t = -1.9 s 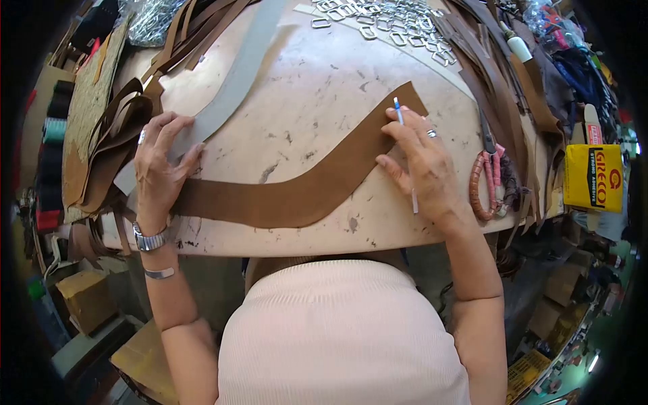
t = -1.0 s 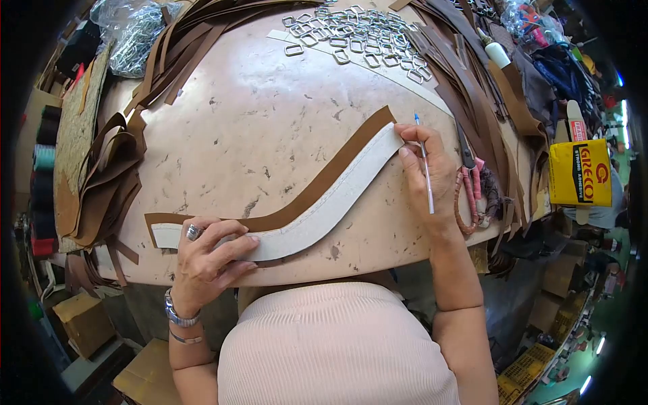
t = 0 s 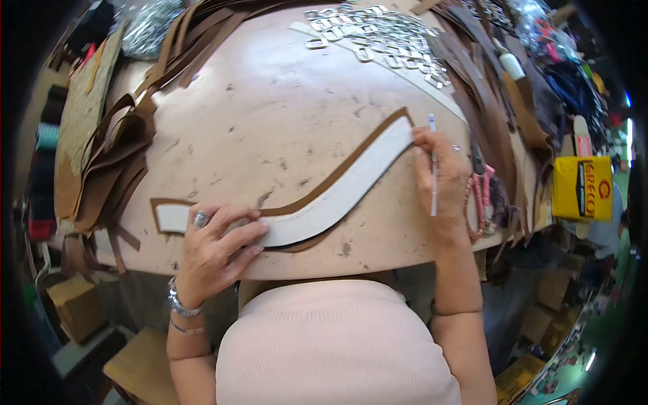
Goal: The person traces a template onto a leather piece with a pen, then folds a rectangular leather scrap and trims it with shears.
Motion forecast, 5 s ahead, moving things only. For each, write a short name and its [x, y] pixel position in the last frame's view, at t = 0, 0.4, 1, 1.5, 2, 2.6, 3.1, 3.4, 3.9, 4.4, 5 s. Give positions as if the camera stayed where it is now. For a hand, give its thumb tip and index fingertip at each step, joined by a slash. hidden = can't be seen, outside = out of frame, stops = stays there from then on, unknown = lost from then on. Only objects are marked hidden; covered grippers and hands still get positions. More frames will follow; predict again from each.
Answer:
white curved template: [306, 222] [302, 224] [298, 226] [291, 230] [293, 229] [288, 228] [300, 226] [300, 226] [291, 229] stops
thin blue-tipped pen: [434, 165] [434, 165] [439, 166] [440, 167] [436, 166] [425, 166] [434, 166] [441, 164] [437, 169] [430, 168] [411, 168]
left hand: [252, 250]/[261, 229] [187, 237]/[173, 222] [173, 234]/[160, 218] [170, 235]/[161, 218] [168, 234]/[161, 218] [170, 236]/[158, 222] [175, 235]/[157, 222] [173, 234]/[159, 221] [170, 234]/[160, 219] stops
right hand: [421, 149]/[420, 139] [415, 150]/[414, 136] [421, 149]/[417, 135] [420, 149]/[419, 138] [415, 154]/[418, 140] [415, 152]/[410, 139] [417, 152]/[413, 139] [422, 153]/[416, 138] [418, 153]/[413, 141] [414, 159]/[418, 140] [399, 157]/[405, 141]

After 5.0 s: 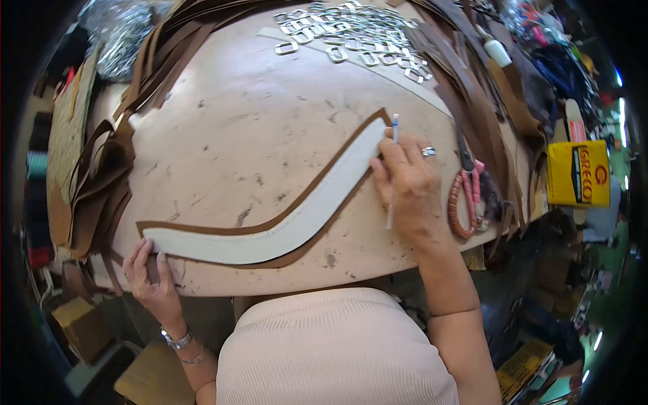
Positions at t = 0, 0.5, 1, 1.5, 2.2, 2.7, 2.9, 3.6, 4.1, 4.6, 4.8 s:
thin blue-tipped pen: [393, 172] [401, 170] [398, 174] [395, 175] [409, 169] [131, 216] [130, 199] [165, 240] [172, 247] [178, 216] [275, 207]
left hand: [157, 255]/[148, 241] [160, 255]/[147, 246] [158, 253]/[147, 243] [187, 268]/[170, 242] [194, 271]/[170, 245] [195, 269]/[170, 246] [192, 266]/[172, 245] [147, 269]/[136, 251] [160, 261]/[155, 252] [165, 265]/[158, 253] [170, 261]/[159, 252]
right hand: [380, 161]/[385, 145] [382, 157]/[383, 142] [376, 159]/[382, 141] [371, 162]/[379, 142] [392, 144]/[386, 123] [122, 226]/[133, 225] [124, 229]/[135, 223] [159, 245]/[156, 243] [167, 250]/[161, 253] [174, 219]/[170, 220] [254, 208]/[250, 206]

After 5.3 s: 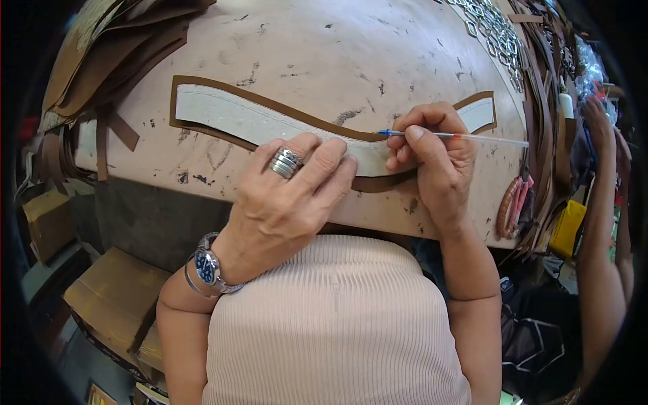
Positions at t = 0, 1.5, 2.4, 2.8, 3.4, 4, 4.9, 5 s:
thin blue-tipped pen: [454, 136] [457, 137] [391, 98] [452, 164] [439, 216] [434, 221] [525, 139] [526, 140]
left hand: [320, 185]/[345, 159] [320, 185]/[343, 161] [322, 191]/[333, 173] [321, 189]/[342, 158] [317, 187]/[352, 166] [314, 184]/[353, 166] [366, 171]/[378, 161] [401, 156]/[422, 144]
right hand: [412, 128]/[401, 127] [416, 128]/[408, 123] [353, 103]/[353, 94] [403, 160]/[393, 148] [393, 199]/[389, 190] [392, 197]/[387, 189] [501, 123]/[491, 121] [500, 123]/[491, 121]

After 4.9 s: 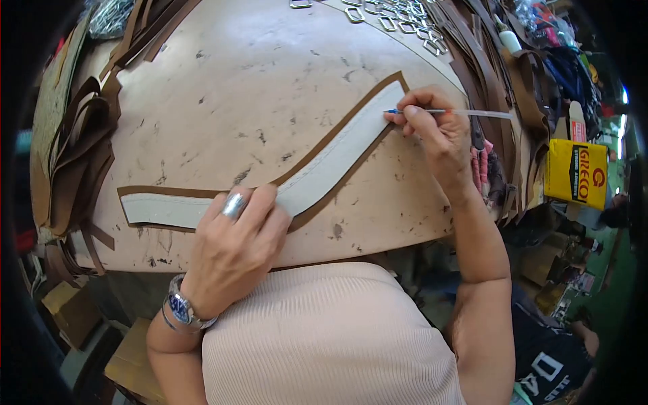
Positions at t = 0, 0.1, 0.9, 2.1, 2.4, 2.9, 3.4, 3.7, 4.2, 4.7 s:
white curved template: [292, 196] [292, 196] [292, 196] [292, 196] [292, 196] [352, 145] [305, 153] [223, 118] [207, 134] [207, 134]
curved brown leather piece: [301, 219] [301, 219] [301, 219] [301, 219] [301, 219] [301, 219] [301, 219] [301, 219] [287, 208] [298, 203]
thin blue-tipped pen: [448, 111] [450, 111] [450, 131] [446, 97] [443, 95] [451, 107] [464, 106] [431, 143] [435, 149] [431, 134]
left hand: [272, 220]/[277, 209] [302, 194]/[316, 174] [348, 146]/[375, 121] [358, 135]/[371, 124] [365, 135]/[376, 122] [350, 178]/[355, 137] [320, 158]/[327, 125] [241, 141]/[236, 118] [269, 223]/[256, 192] [281, 218]/[283, 195]
right hand: [409, 107]/[399, 109] [409, 107]/[398, 109] [413, 125]/[412, 123] [418, 85]/[414, 83] [420, 87]/[416, 85] [423, 79]/[417, 71] [429, 78]/[419, 68] [438, 118]/[428, 93] [443, 136]/[435, 107] [386, 200]/[378, 179]

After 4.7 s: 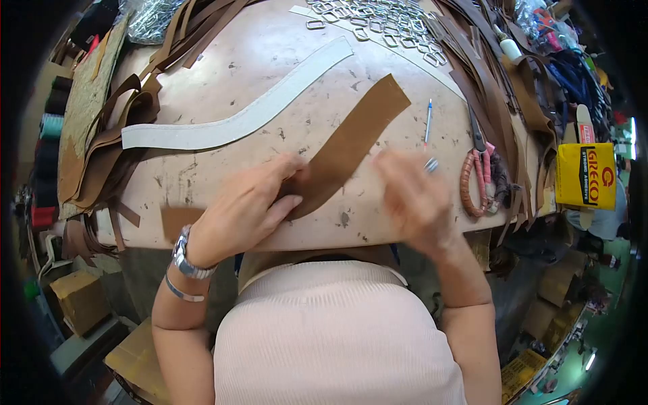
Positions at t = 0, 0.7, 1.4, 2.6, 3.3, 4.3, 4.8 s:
curved brown leather piece: [309, 187] [372, 189] [330, 135] [321, 143] [320, 146] [323, 150] [317, 151]
left hand: [294, 199]/[296, 180] [347, 101]/[356, 65] [297, 105]/[342, 84] [265, 81]/[262, 82] [258, 87]/[259, 91] [265, 91]/[249, 86] [265, 92]/[271, 77]
right hand: [386, 188]/[376, 165] [338, 282]/[328, 273] [350, 175]/[348, 159] [346, 175]/[375, 179] [343, 168]/[373, 179] [342, 165]/[370, 178] [325, 158]/[339, 128]

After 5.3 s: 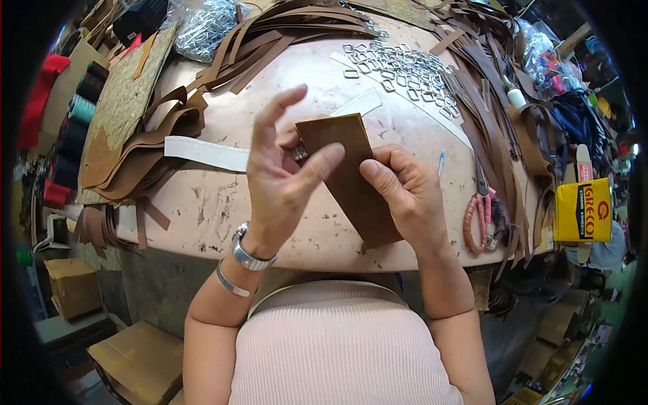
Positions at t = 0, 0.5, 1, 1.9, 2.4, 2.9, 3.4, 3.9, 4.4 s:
curved brown leather piece: [352, 180] [319, 177] [317, 179] [277, 169] [188, 164] [184, 171] [193, 163] [210, 159] [253, 160]
shears with pink wrapped handles: [481, 200] [481, 200] [483, 196] [487, 181] [275, 150] [211, 148] [214, 149] [269, 198] [305, 205]
left hand: [338, 149]/[323, 111] [323, 188]/[305, 131] [315, 146]/[305, 114] [280, 147]/[263, 108] [197, 170]/[186, 140] [195, 175]/[181, 150] [203, 165]/[191, 140] [226, 158]/[205, 123] [268, 161]/[244, 119]
right hand: [364, 164]/[356, 168] [475, 201]/[482, 187] [482, 218]/[493, 206] [480, 204]/[489, 191] [297, 180]/[301, 173] [231, 180]/[241, 166] [226, 175]/[241, 171] [256, 238]/[272, 197] [279, 239]/[301, 198]

